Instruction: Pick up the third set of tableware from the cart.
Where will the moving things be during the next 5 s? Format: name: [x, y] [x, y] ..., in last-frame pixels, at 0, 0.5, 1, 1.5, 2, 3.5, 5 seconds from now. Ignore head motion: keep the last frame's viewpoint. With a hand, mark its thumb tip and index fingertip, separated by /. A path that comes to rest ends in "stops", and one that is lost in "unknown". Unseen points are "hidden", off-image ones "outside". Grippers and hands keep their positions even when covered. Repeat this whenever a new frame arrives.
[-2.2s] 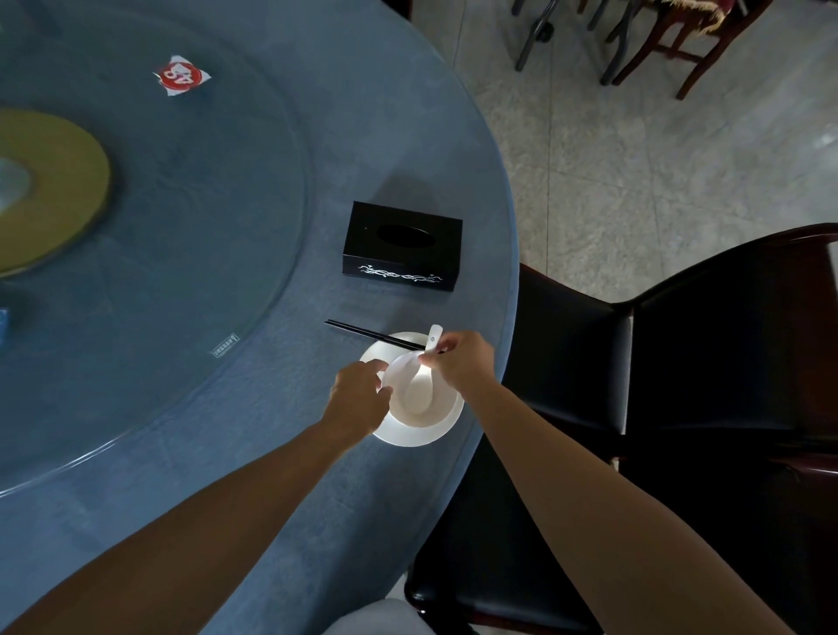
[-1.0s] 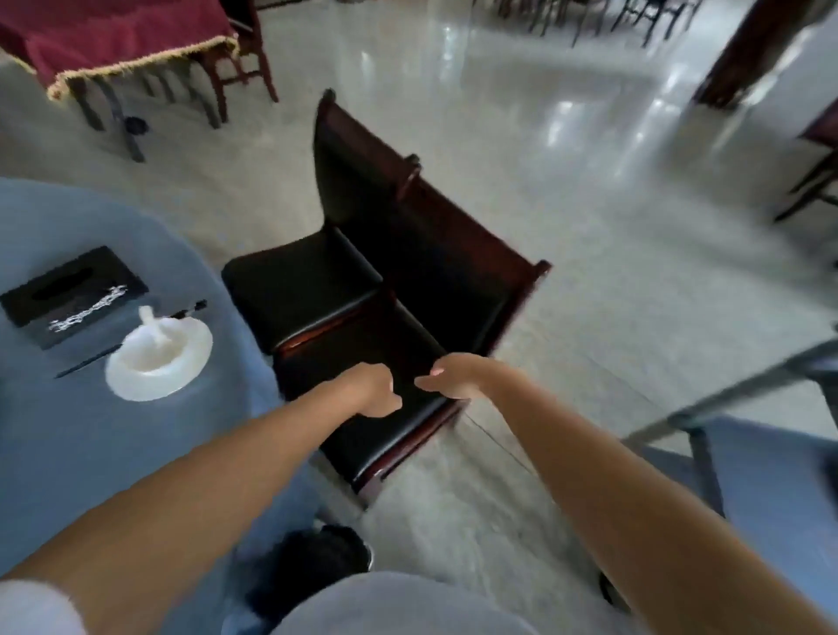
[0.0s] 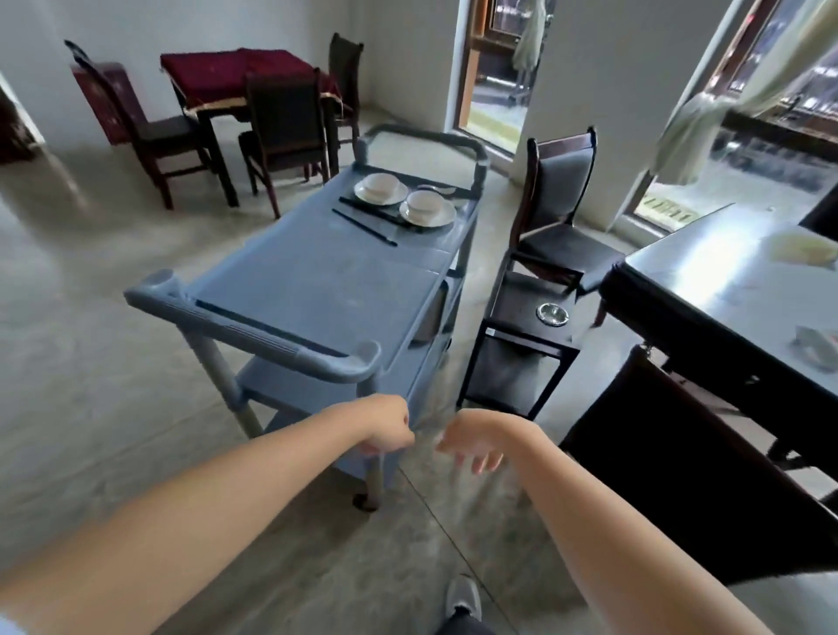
white plate: [427, 213] [427, 213] [427, 213] [430, 214] [430, 219] [364, 275] [369, 272]
small white bowl: [426, 204] [426, 204] [426, 204] [424, 208] [424, 212] [356, 267] [363, 265]
left hand: [404, 437]/[389, 450] [484, 323]/[481, 336] [451, 217]/[441, 226] [421, 204]/[415, 223] [423, 214]/[415, 221] [353, 276]/[337, 285] [360, 255]/[342, 281]
right hand: [437, 451]/[441, 451] [520, 324]/[524, 333] [492, 224]/[491, 227] [423, 192]/[429, 200] [423, 202]/[428, 200] [360, 248]/[369, 249] [414, 203]/[420, 207]

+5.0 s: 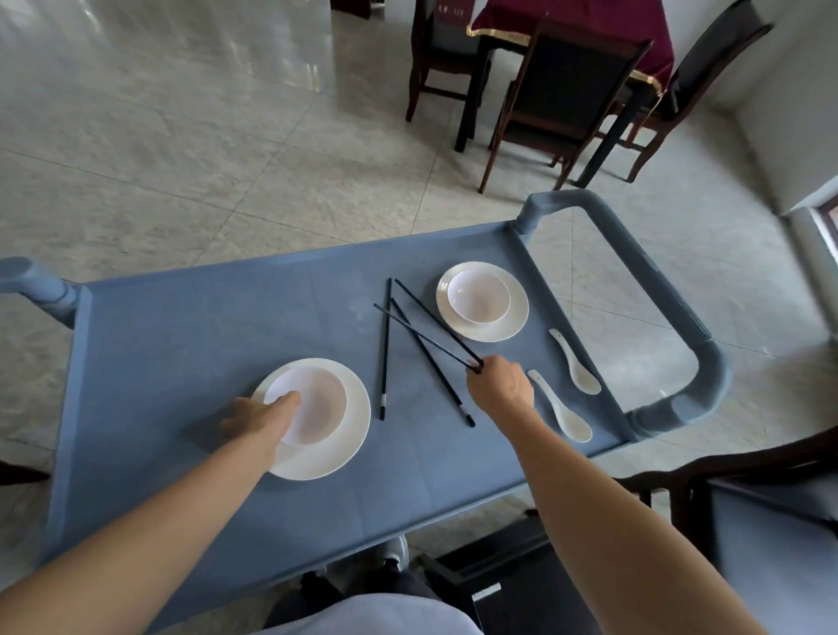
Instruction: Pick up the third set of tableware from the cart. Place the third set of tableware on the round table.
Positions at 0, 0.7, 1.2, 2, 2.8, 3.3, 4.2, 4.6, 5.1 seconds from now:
white plate: [309, 419] [309, 418] [312, 419] [235, 412] outside outside outside outside outside
small white bowl: [305, 405] [304, 403] [310, 403] [222, 394] outside outside outside outside outside
pair of black chopsticks: [441, 338] [511, 363] [409, 321] [248, 319] outside outside outside outside outside
white soup spoon: [562, 410] [535, 392] [446, 398] hidden hidden hidden outside outside outside
left hand: [298, 396]/[253, 407] [299, 392]/[251, 408] [291, 406]/[267, 406] [175, 433]/[147, 426] outside outside outside outside outside
right hand: [480, 370]/[482, 385] [542, 403]/[551, 407] [406, 359]/[427, 377] [242, 371]/[271, 361] outside outside outside outside outside

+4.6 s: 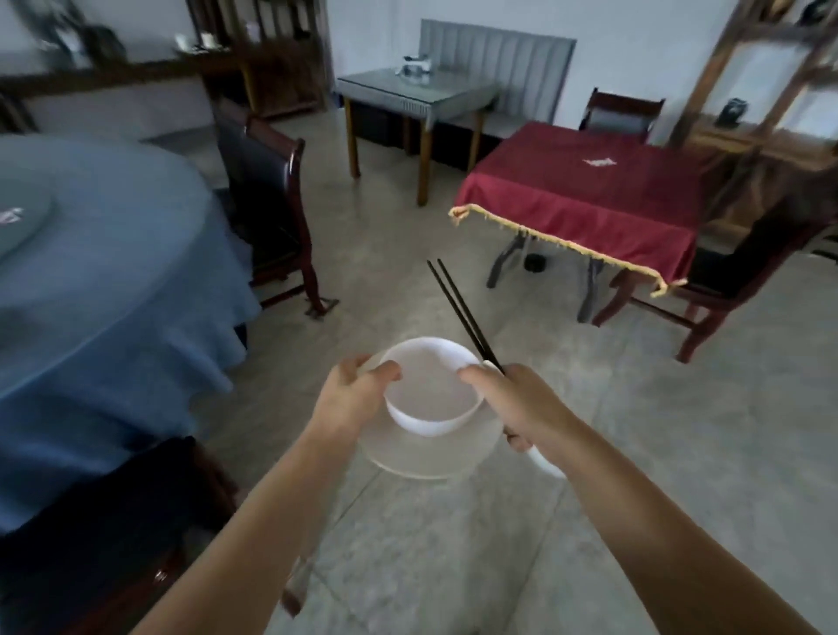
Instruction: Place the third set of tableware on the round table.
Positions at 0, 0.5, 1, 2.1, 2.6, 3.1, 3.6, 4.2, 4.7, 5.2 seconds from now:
white plate: [429, 419] [396, 184] [265, 132] [145, 154] [148, 170] stops
small white bowl: [431, 385] [391, 171] [258, 123] [140, 152] [146, 168] [146, 168] [143, 153] stops
pair of black chopsticks: [475, 334] [406, 134] [258, 101] [128, 135] [126, 152] [126, 151] [114, 122] [126, 128] [142, 135] [137, 156]
white soup spoon: [538, 454] [447, 169] [302, 113] [163, 127] [151, 135] [139, 143] [142, 117] [132, 123] [132, 133] [127, 131]
left hand: [402, 361]/[391, 356] [374, 163]/[363, 172] [242, 118]/[233, 129] [135, 150]/[128, 167] [145, 167]/[139, 185] [145, 169]/[140, 186] [124, 119]/[131, 129] [138, 142]/[139, 138] [141, 164]/[144, 166] [135, 164]/[138, 163]
right hand: [465, 369]/[468, 391] [405, 158]/[416, 175] [261, 108]/[269, 129] [138, 147]/[150, 155] [137, 163]/[149, 169] [138, 161]/[141, 165] [119, 136]/[128, 143] [116, 133]/[132, 148] [148, 146]/[157, 146] [154, 162]/[156, 168]

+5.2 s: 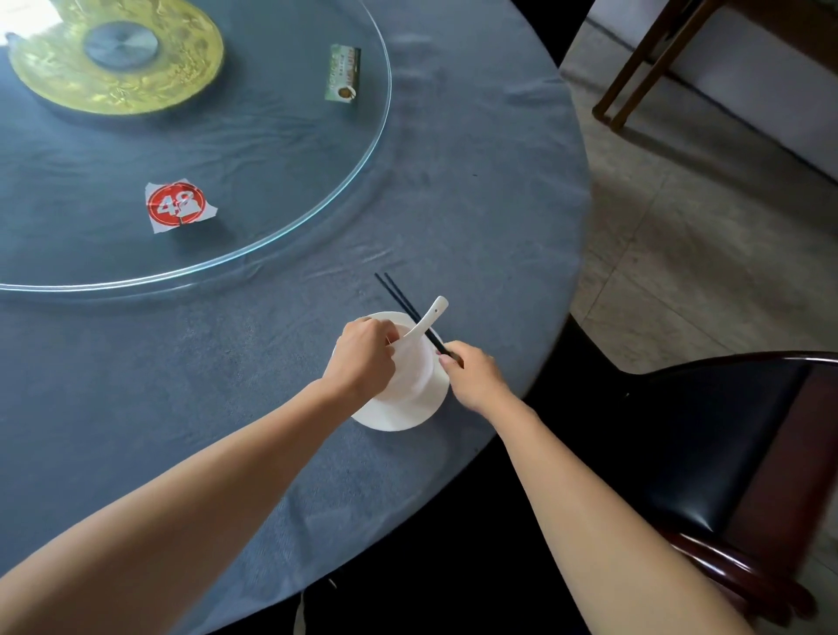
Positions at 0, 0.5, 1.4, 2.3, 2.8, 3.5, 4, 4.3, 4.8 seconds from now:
pair of black chopsticks: [427, 330] [406, 333] [403, 326] [410, 332] [417, 335] [408, 382] hidden hidden hidden
white soup spoon: [418, 329] [411, 328] [411, 329] [423, 336] [424, 335] [402, 381] hidden hidden hidden
left hand: [379, 347]/[395, 344] [372, 348]/[384, 349] [374, 347]/[388, 347] [376, 353]/[388, 354] [389, 345]/[397, 346] [203, 461]/[198, 474] outside unknown
right hand: [445, 355]/[438, 360] [436, 350]/[444, 361] [432, 346]/[443, 357] [431, 362]/[448, 351] [465, 396]/[483, 385] [353, 431]/[365, 455] outside unknown

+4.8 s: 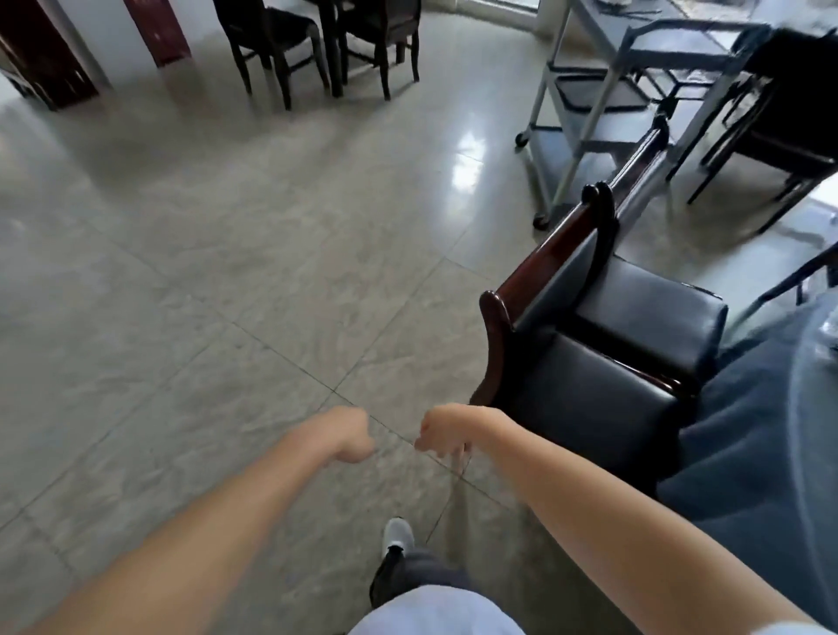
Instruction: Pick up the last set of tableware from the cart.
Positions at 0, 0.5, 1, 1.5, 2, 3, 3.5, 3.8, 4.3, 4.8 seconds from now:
pair of black chopsticks: hidden [631, 14] [631, 14] [631, 14] [631, 14] [628, 23] [618, 22] [624, 5] [615, 10] [612, 1]
left hand: [365, 439]/[349, 447] [406, 212]/[392, 220] [489, 88]/[481, 87] [538, 13]/[532, 21] outside outside outside outside outside/[600, 2] outside
right hand: [418, 443]/[434, 450] [431, 203]/[438, 213] [511, 102]/[516, 115] [554, 10]/[559, 21] outside/[614, 4] [630, 13]/[635, 17] [626, 15]/[625, 13] outside/[629, 2] outside/[618, 4] outside

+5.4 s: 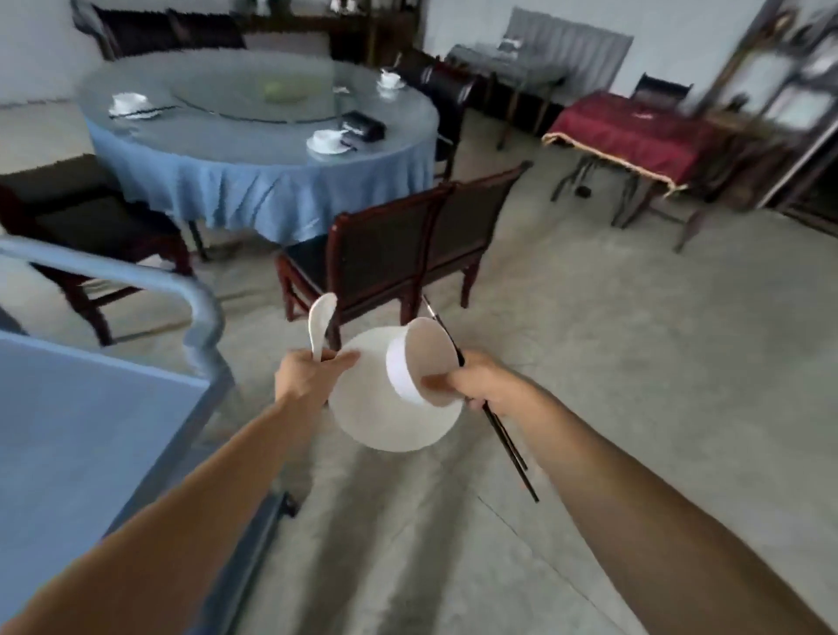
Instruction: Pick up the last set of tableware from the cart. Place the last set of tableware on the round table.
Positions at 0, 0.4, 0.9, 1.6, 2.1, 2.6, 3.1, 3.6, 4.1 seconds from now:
white plate: [394, 390] [579, 327] [618, 204] [576, 112] [550, 75] [486, 45] [424, 20] [344, 7] [288, 3]
small white bowl: [424, 361] [612, 313] [640, 190] [588, 101] [560, 65] [492, 35] [428, 12] [342, 0] outside
pair of black chopsticks: [481, 398] [644, 360] [661, 223] [601, 121] [570, 82] [501, 49] [436, 23] [349, 8] [286, 5]
white soup spoon: [319, 330] [540, 268] [592, 168] [557, 92] [535, 60] [472, 33] [411, 10] outside outside
left hand: [358, 353]/[346, 364] [561, 288]/[551, 293] [608, 184]/[600, 185] [569, 100]/[564, 102] [545, 66]/[541, 69] [481, 39]/[478, 41] [418, 15]/[417, 16] [341, 2]/[340, 4] outside
right hand: [418, 384]/[430, 380] [605, 331]/[609, 334] [635, 203]/[636, 209] [585, 111]/[586, 113] [557, 74]/[558, 75] [491, 42]/[491, 43] [428, 18]/[427, 18] [344, 4]/[341, 5] [285, 2]/[282, 2]

